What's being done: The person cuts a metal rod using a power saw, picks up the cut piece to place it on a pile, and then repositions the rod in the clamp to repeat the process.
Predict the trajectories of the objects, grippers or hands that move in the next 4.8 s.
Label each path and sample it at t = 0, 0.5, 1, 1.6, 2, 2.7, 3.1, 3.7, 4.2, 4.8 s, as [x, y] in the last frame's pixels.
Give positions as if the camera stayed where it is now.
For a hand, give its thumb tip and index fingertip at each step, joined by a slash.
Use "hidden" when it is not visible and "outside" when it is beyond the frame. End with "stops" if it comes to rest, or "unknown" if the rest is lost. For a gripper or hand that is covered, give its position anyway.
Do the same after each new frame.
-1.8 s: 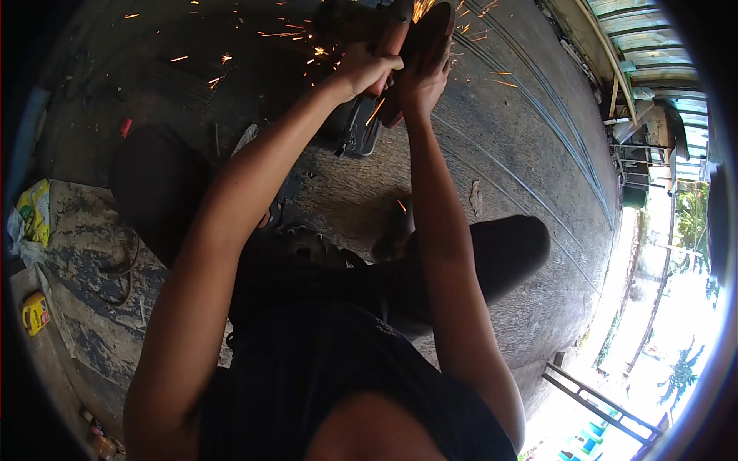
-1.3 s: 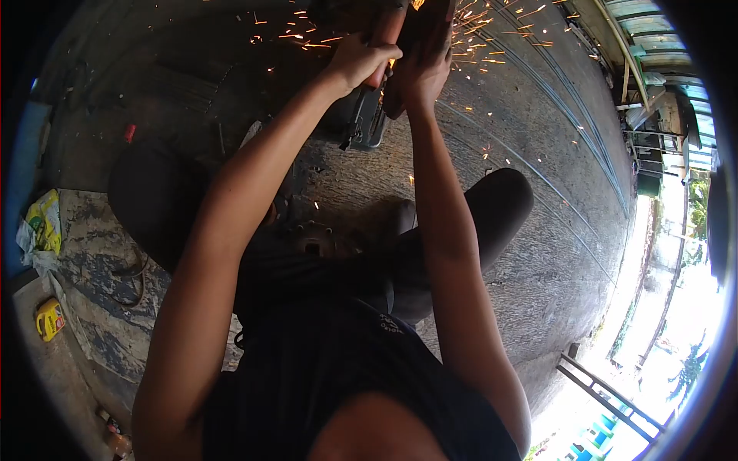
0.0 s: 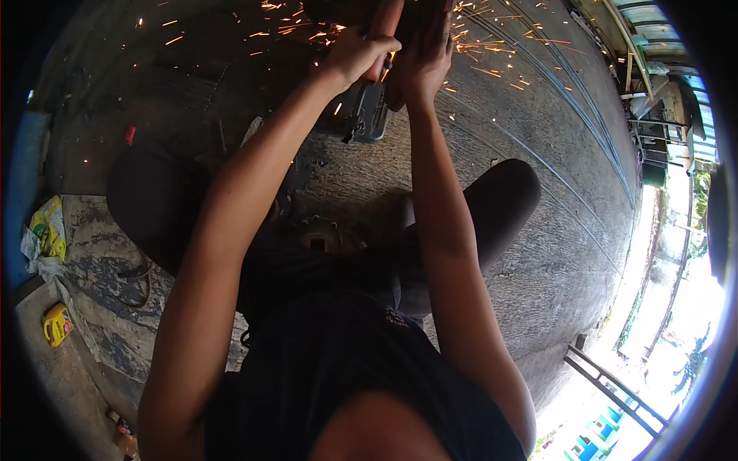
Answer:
orange chop saw: [399, 20] [399, 19] [398, 22] [398, 25] [398, 26] [395, 29] [394, 31] stops

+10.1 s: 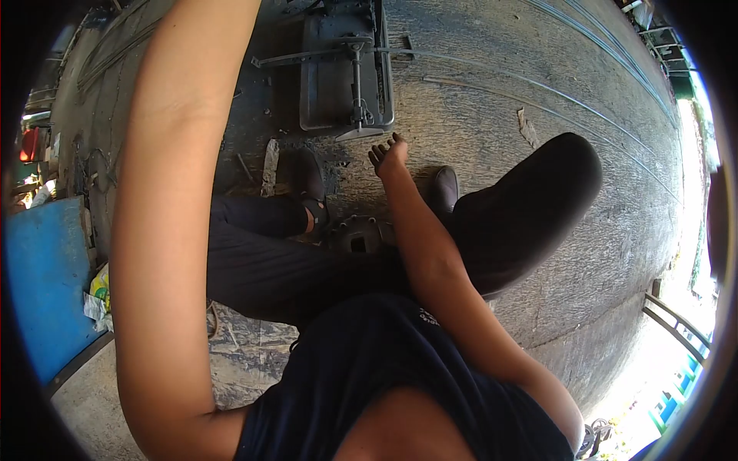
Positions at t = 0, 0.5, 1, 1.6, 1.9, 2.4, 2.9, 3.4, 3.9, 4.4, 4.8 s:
short metal rod: [321, 51] [321, 51] [321, 51] [321, 51] [316, 55] [326, 55] [283, 35] [302, 54] [345, 26] [427, 81] [430, 99]

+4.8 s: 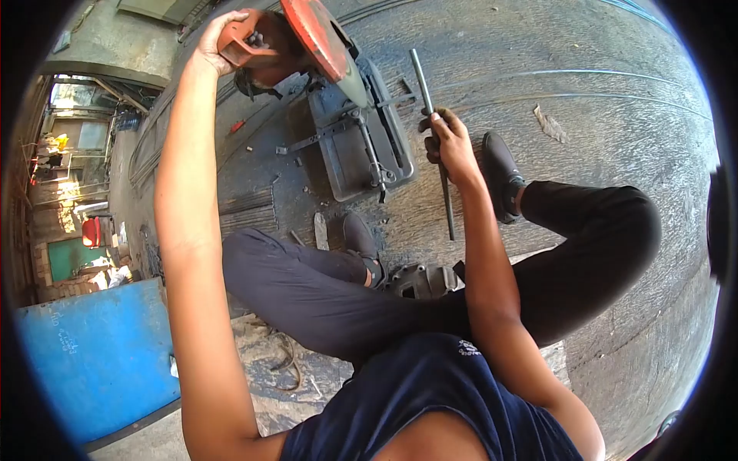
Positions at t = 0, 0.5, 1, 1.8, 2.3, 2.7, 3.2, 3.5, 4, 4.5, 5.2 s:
short metal rod: [438, 138] [430, 152] [415, 151] [410, 151] [412, 150] [420, 148] [412, 150] [412, 145] [416, 147] [417, 142] [411, 145]
left hand: [245, 10]/[258, 15] [242, 14]/[254, 20] [245, 17]/[258, 21] [244, 21]/[264, 25] [245, 23]/[260, 22] [246, 23]/[259, 23] [246, 22]/[262, 24] [245, 22]/[265, 26] stops
right hand: [433, 115]/[424, 116] [419, 130]/[415, 124] [401, 134]/[399, 144] [391, 137]/[393, 143] [389, 140]/[390, 145] [404, 136]/[400, 145] [394, 136]/[398, 138] [394, 135]/[397, 135] [390, 135]/[397, 142] [395, 134]/[397, 125] [385, 133]/[386, 123]

